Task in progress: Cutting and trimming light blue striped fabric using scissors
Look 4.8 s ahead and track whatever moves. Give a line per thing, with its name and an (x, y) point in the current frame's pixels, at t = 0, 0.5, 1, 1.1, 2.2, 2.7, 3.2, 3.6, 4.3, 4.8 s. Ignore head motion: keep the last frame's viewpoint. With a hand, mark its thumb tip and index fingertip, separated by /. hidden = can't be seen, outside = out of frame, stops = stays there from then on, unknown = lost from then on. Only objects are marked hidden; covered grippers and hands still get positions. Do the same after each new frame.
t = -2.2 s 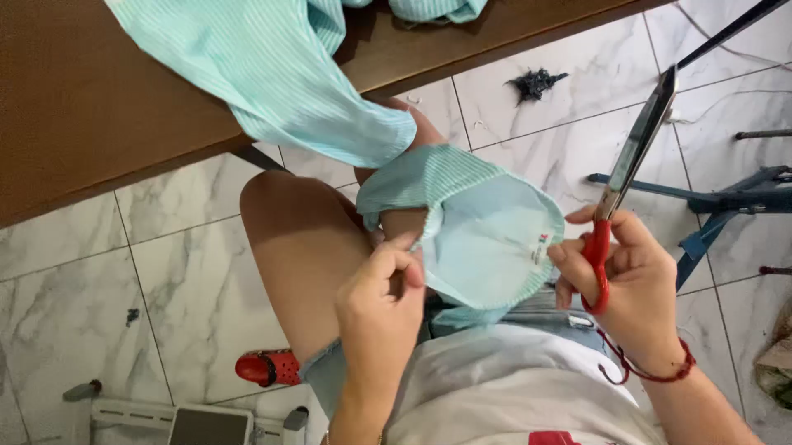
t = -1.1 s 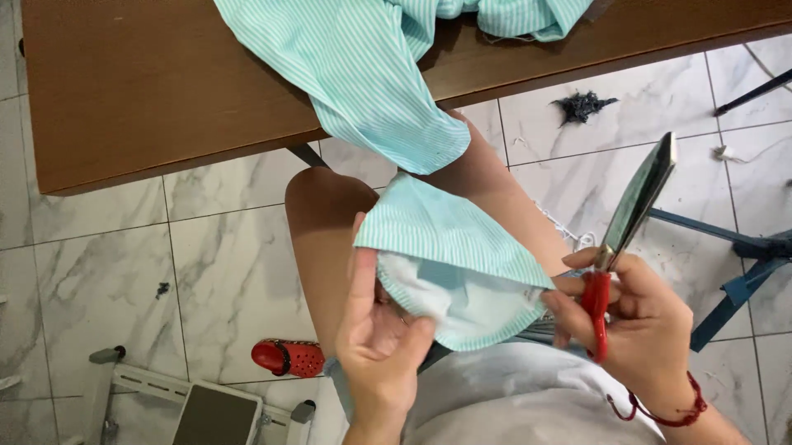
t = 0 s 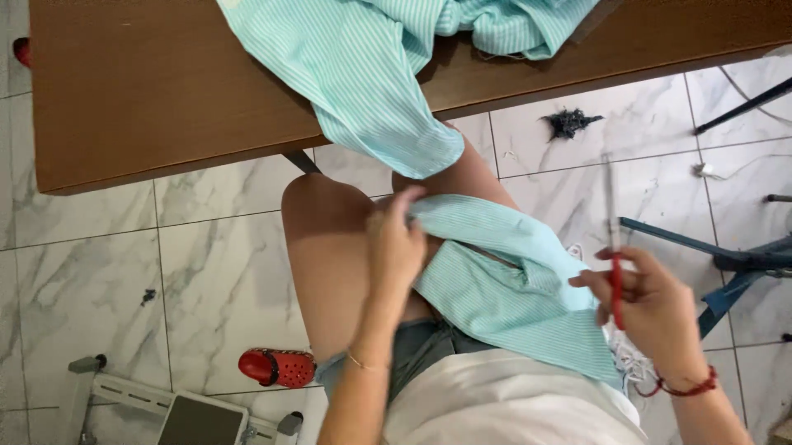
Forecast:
red-handled scissors: (615, 247) (562, 246) (571, 259) (584, 253) (573, 248) (584, 258) (625, 256) (595, 302) (578, 315) (577, 311)
small light blue striped pants: (507, 278) (513, 281) (518, 277) (517, 284) (528, 277) (532, 303) (508, 266) (495, 237) (495, 225) (493, 225)
left hand: (413, 224)/(422, 189) (504, 283)/(495, 266) (521, 290)/(519, 279) (509, 283)/(512, 281) (549, 309)/(533, 309) (521, 301)/(504, 323) (432, 309)/(445, 272) (521, 266)/(514, 247) (532, 261)/(508, 217) (531, 266)/(508, 221)
right hand: (588, 278)/(598, 265) (521, 304)/(540, 268) (526, 315)/(548, 268) (541, 298)/(554, 271) (549, 308)/(547, 272) (566, 332)/(556, 289) (586, 310)/(590, 279) (567, 353)/(601, 321) (555, 359)/(588, 329) (552, 351)/(589, 324)

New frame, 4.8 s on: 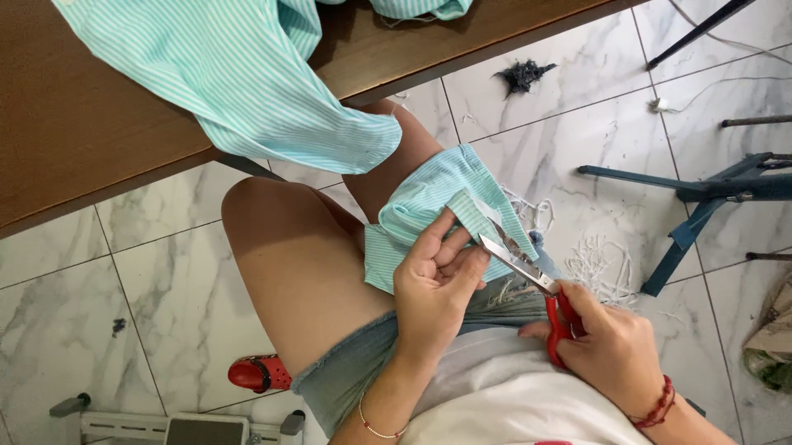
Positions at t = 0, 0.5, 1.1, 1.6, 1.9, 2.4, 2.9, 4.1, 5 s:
red-handled scissors: (544, 283) (544, 278) (543, 274) (539, 270) (537, 271) (599, 239) (600, 231) (570, 264) (544, 260)
small light blue striped pants: (439, 213) (438, 213) (440, 214) (439, 211) (438, 212) (450, 217) (460, 218) (455, 210) (444, 211)
left hand: (484, 252)/(456, 204) (491, 259)/(463, 207) (497, 263)/(470, 218) (498, 260)/(475, 213) (495, 259)/(474, 216) (495, 274)/(487, 243) (496, 279)/(478, 276) (420, 256)/(450, 215) (416, 271)/(455, 213)
right hand: (524, 328)/(558, 295) (521, 325)/(557, 289) (527, 323)/(552, 282) (518, 317)/(553, 286) (520, 319)/(548, 286) (553, 277)/(578, 283) (526, 266)/(567, 262) (552, 335)/(561, 278) (532, 310)/(564, 266)

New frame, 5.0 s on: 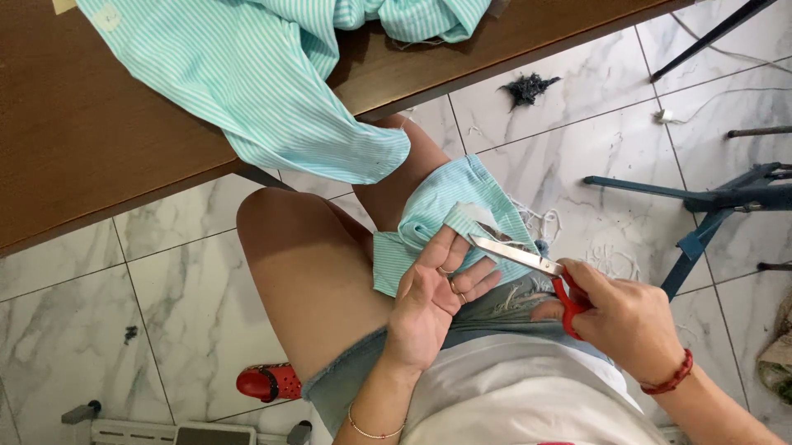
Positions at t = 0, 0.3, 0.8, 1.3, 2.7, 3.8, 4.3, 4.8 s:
red-handled scissors: (547, 266) (553, 271) (550, 265) (574, 220) (564, 282) (556, 274) (562, 266) (580, 227)
small light blue striped pants: (448, 216) (447, 216) (448, 216) (467, 239) (451, 216) (447, 221) (448, 219) (462, 226)
left hand: (421, 272)/(459, 218) (430, 270)/(466, 220) (441, 269)/(471, 224) (491, 308)/(499, 326) (449, 303)/(470, 218) (455, 293)/(473, 230) (482, 291)/(486, 216) (520, 320)/(506, 252)
right hand: (535, 314)/(566, 271) (537, 314)/(572, 287) (541, 306)/(575, 284) (530, 276)/(557, 273) (549, 330)/(584, 297) (537, 318)/(574, 289) (552, 304)/(589, 295) (526, 255)/(556, 250)

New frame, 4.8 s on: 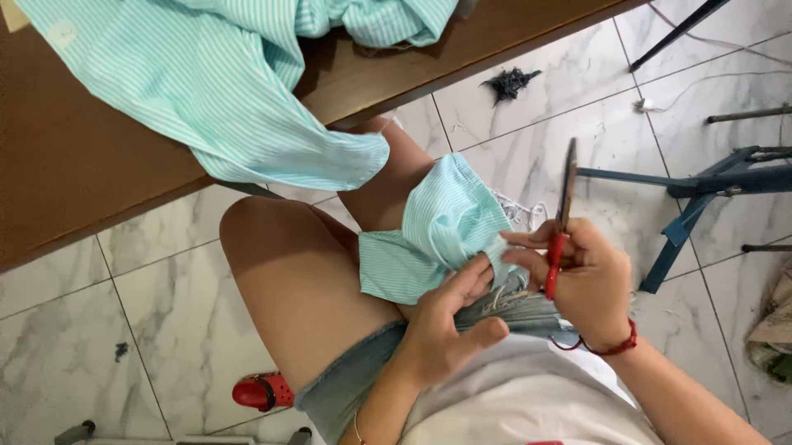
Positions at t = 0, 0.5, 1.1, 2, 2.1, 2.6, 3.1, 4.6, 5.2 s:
red-handled scissors: (561, 224) (607, 201) (519, 228) (547, 226) (546, 236) (572, 248) (572, 239) (543, 221) (558, 292)
small light blue striped pants: (443, 229) (431, 215) (413, 271) (417, 240) (416, 241) (419, 241) (423, 241) (423, 241) (414, 232)
left hand: (502, 323)/(489, 253) (365, 253)/(342, 208) (394, 298)/(373, 281) (496, 308)/(493, 289) (497, 303)/(481, 304) (477, 313)/(478, 287) (470, 296)/(466, 292) (465, 319)/(476, 282) (496, 266)/(474, 229)
right hand: (508, 255)/(538, 248) (558, 236)/(585, 224) (490, 281)/(510, 248) (500, 283)/(524, 269) (501, 289)/(526, 274) (503, 307)/(540, 283) (525, 293)/(536, 273) (515, 280)/(515, 237) (545, 346)/(573, 306)

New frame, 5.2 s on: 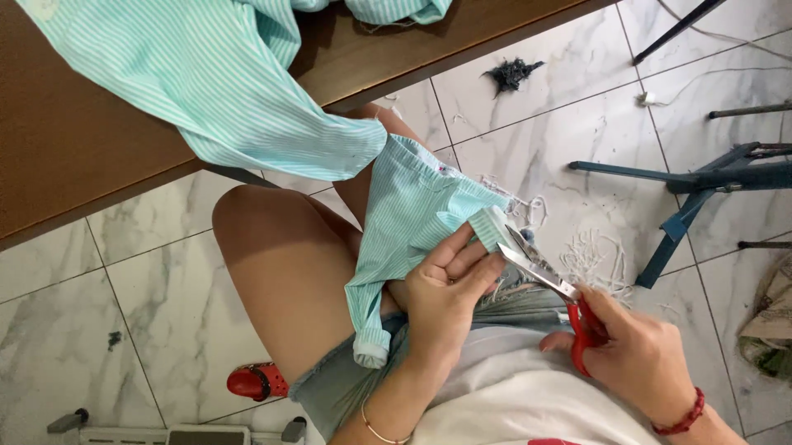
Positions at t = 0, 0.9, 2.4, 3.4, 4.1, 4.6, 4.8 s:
red-handled scissors: (561, 287) (568, 284) (559, 274) (630, 236) (622, 211) (585, 245) (572, 284)
small light blue striped pants: (415, 222) (420, 224) (419, 219) (434, 213) (435, 211) (421, 206) (418, 208)
left hand: (499, 259)/(477, 221) (515, 252)/(490, 209) (517, 260)/(494, 217) (512, 262)/(511, 277) (526, 311)/(513, 324) (429, 277)/(470, 212) (421, 277)/(457, 212)
right hand: (545, 341)/(575, 301) (543, 333)/(576, 295) (542, 323)/(565, 297) (555, 269)/(591, 256) (538, 244)/(580, 235) (548, 305)/(565, 259) (562, 338)/(590, 294)

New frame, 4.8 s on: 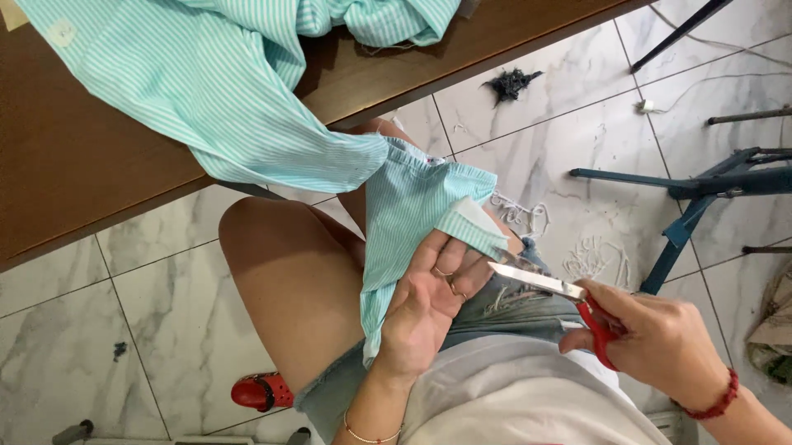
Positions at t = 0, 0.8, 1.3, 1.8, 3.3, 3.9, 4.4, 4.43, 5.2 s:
red-handled scissors: (569, 290) (566, 271) (587, 272) (600, 252) (565, 280) (559, 285) (561, 278) (562, 278) (583, 228)
small light blue striped pants: (415, 218) (414, 220) (415, 222) (429, 226) (413, 216) (419, 223) (414, 221) (414, 221) (426, 224)
left hand: (418, 285)/(453, 221) (434, 293)/(482, 228) (500, 280)/(488, 256) (514, 318)/(512, 300) (417, 293)/(458, 227) (420, 295)/(485, 234) (419, 280)/(487, 220) (419, 281)/(487, 220) (494, 321)/(505, 346)
right hand: (560, 344)/(587, 301) (557, 310)/(590, 296) (552, 326)/(599, 311) (550, 293)/(573, 290) (555, 345)/(583, 290) (545, 324)/(582, 303) (559, 308)/(579, 295) (558, 311)/(581, 293) (529, 284)/(557, 278)

